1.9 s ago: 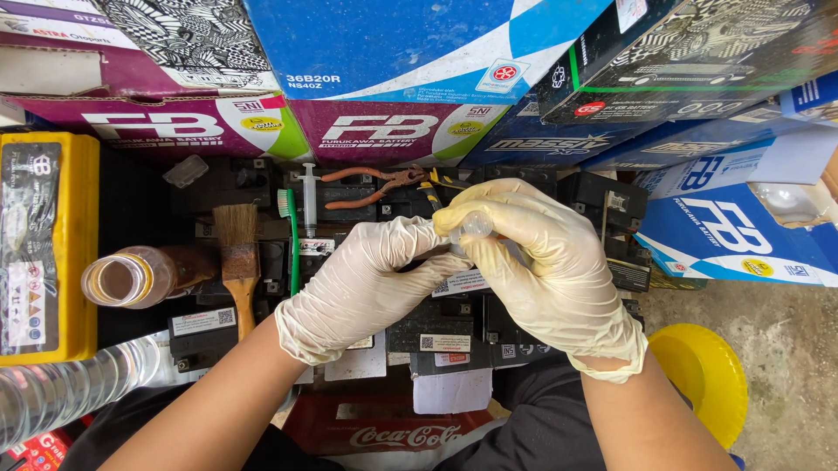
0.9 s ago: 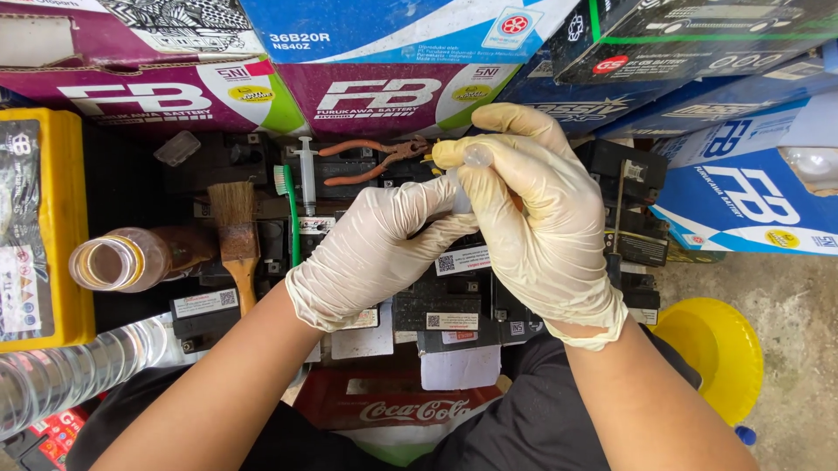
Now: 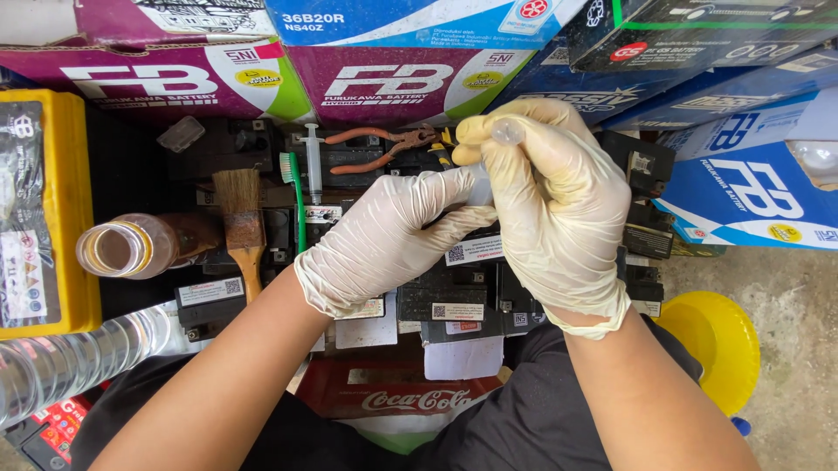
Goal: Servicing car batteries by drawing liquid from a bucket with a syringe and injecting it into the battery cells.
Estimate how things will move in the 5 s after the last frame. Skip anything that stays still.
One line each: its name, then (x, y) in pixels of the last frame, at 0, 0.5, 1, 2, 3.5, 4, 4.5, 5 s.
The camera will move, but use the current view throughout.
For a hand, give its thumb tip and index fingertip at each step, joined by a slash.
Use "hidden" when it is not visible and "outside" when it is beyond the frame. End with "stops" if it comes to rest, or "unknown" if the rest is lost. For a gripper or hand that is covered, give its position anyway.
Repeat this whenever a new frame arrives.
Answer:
large clear syringe with green needle hub: (491, 164) (491, 167) (497, 165) (518, 184) (235, 328) (214, 297) (210, 289) (340, 261)
left hand: (486, 216)/(502, 184) (485, 212)/(509, 188) (481, 201)/(507, 164) (502, 218)/(521, 180) (167, 283)/(233, 271) (158, 271)/(218, 258) (154, 267)/(221, 258) (255, 269)/(328, 264)
right hand: (500, 139)/(482, 127) (489, 147)/(468, 145) (498, 150)/(476, 144) (516, 175)/(510, 157) (247, 401)/(251, 293) (235, 336)/(226, 278) (256, 304)/(231, 274) (358, 301)/(374, 227)

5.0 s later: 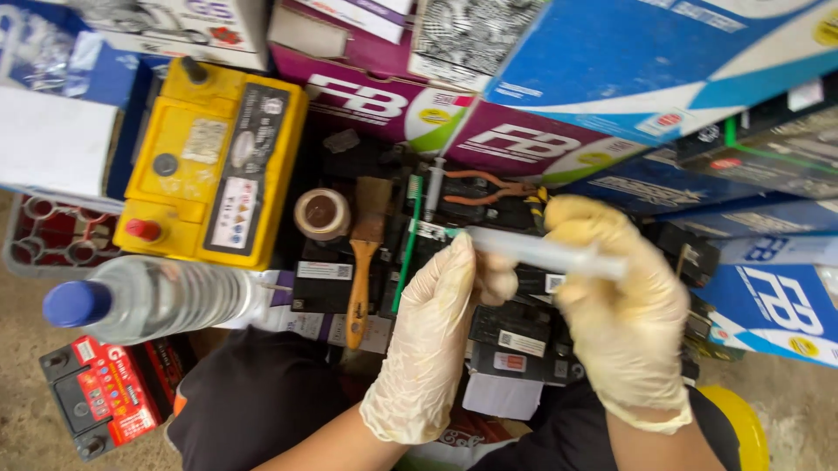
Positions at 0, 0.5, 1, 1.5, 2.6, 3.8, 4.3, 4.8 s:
large clear syringe with green needle hub: (540, 253) (668, 235) (664, 214) (659, 216) (639, 223) (630, 243) (629, 231) (632, 214)
left hand: (468, 244)/(514, 255) (637, 258)/(639, 238) (647, 251)/(658, 227) (647, 250)/(660, 225) (618, 252)/(633, 232) (612, 264)/(633, 243) (624, 259)/(638, 239) (620, 247)/(638, 223)
right hand: (562, 280)/(570, 234) (668, 221)/(707, 183) (644, 213)/(684, 181) (642, 212)/(682, 184) (653, 217)/(643, 189) (637, 237)/(632, 227) (638, 228)/(636, 212) (660, 202)/(631, 185)

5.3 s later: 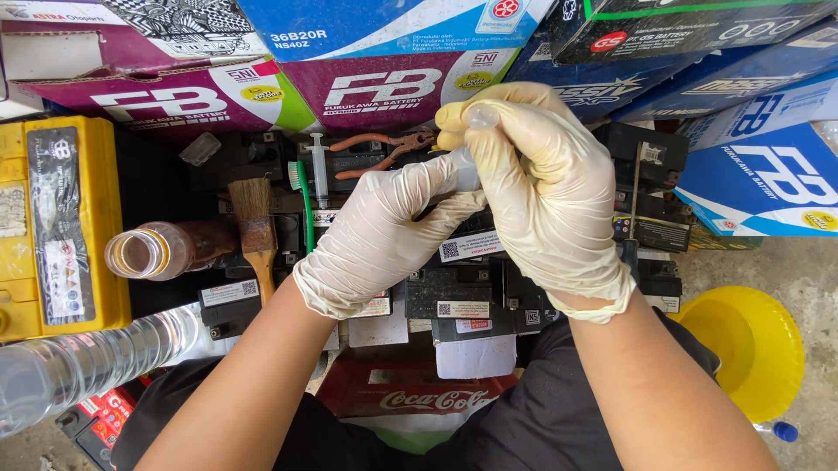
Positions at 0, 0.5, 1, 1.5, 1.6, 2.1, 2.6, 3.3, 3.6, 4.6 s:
large clear syringe with green needle hub: (471, 150) (481, 171) (483, 170) (516, 169) (526, 163) (598, 148) (418, 244) (227, 348) (188, 347) (203, 313)
left hand: (480, 199)/(498, 170) (488, 215)/(491, 189) (480, 214)/(493, 182) (487, 219)/(504, 188) (489, 222)/(505, 190) (493, 230)/(489, 135) (309, 291)/(355, 236) (188, 303)/(234, 286) (173, 302)/(223, 282) (164, 296)/(220, 280)
right hand: (479, 120)/(454, 114) (472, 159)/(467, 140) (478, 150)/(477, 130) (533, 122)/(534, 106) (545, 129)/(556, 101) (582, 146)/(572, 115) (469, 265)/(475, 224) (241, 420)/(228, 331) outside/(203, 328) (229, 363)/(239, 299)

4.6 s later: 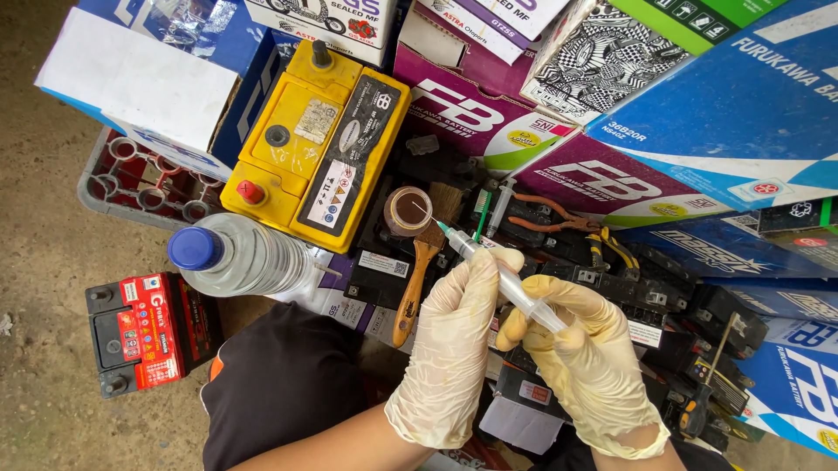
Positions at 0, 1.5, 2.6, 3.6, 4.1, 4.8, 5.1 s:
large clear syringe with green needle hub: (508, 284) (777, 316) (761, 303) (722, 289) (714, 294) (714, 288) (723, 289)
left hand: (484, 256)/(524, 266) (671, 304)/(671, 287) (699, 318)/(703, 281) (690, 312)/(705, 306) (684, 314)/(697, 311) (669, 307)/(693, 292) (677, 310)/(713, 294)
right hand: (570, 335)/(522, 286) outside/(816, 275) (773, 279)/(761, 261) (743, 288)/(727, 268) (729, 296)/(722, 279) (755, 291)/(724, 268) (767, 290)/(740, 268)

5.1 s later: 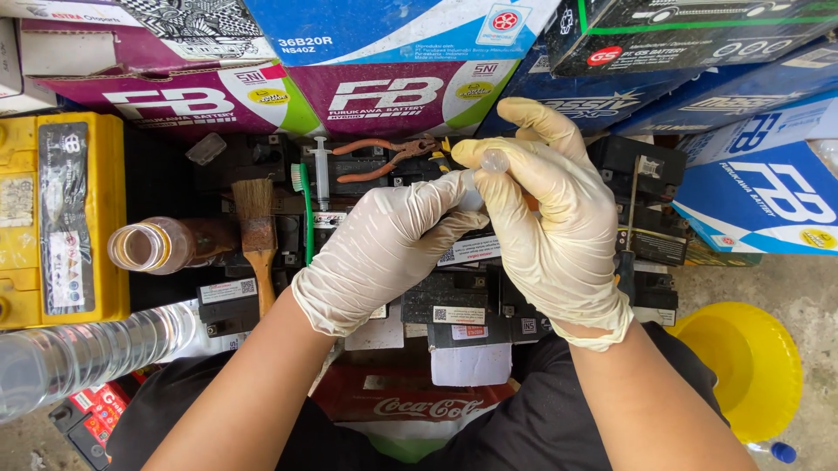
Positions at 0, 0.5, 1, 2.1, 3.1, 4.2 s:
large clear syringe with green needle hub: (482, 179) (488, 175) (484, 176) (487, 192) (482, 205) (465, 193)
left hand: (471, 218)/(494, 184) (471, 217)/(494, 173) (468, 222)/(492, 189) (467, 201)/(494, 187) (472, 209)/(506, 192) (451, 190)/(485, 187)
right hand: (488, 169)/(472, 150) (498, 158)/(478, 144) (489, 155)/(473, 149) (486, 177)/(471, 166) (477, 196)/(463, 179) (451, 178)/(446, 164)

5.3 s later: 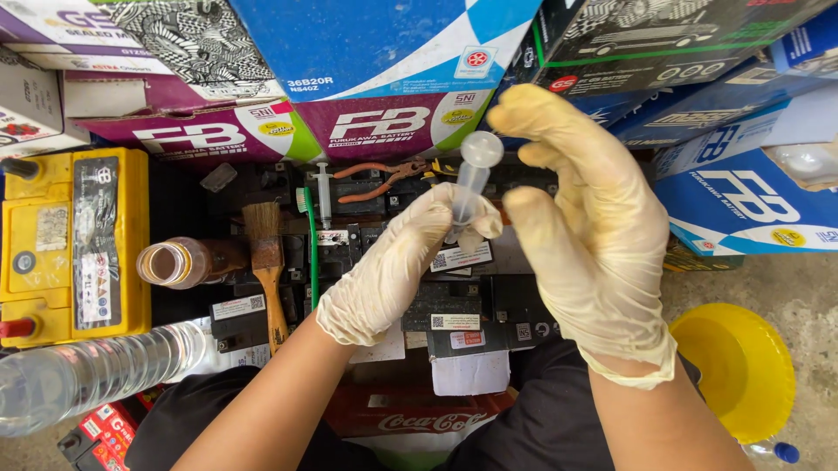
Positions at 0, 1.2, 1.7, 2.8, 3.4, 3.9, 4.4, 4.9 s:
large clear syringe with green needle hub: (471, 181) (313, 468) (260, 423) (206, 372) (211, 333) (201, 325) (335, 310) (510, 206)
left hand: (444, 208)/(489, 229) (321, 442)/(282, 423) (190, 371)/(250, 327) (192, 319)/(233, 298) (198, 312)/(241, 290) (194, 311)/(238, 288) (296, 295)/(348, 280) (404, 209)/(416, 195)

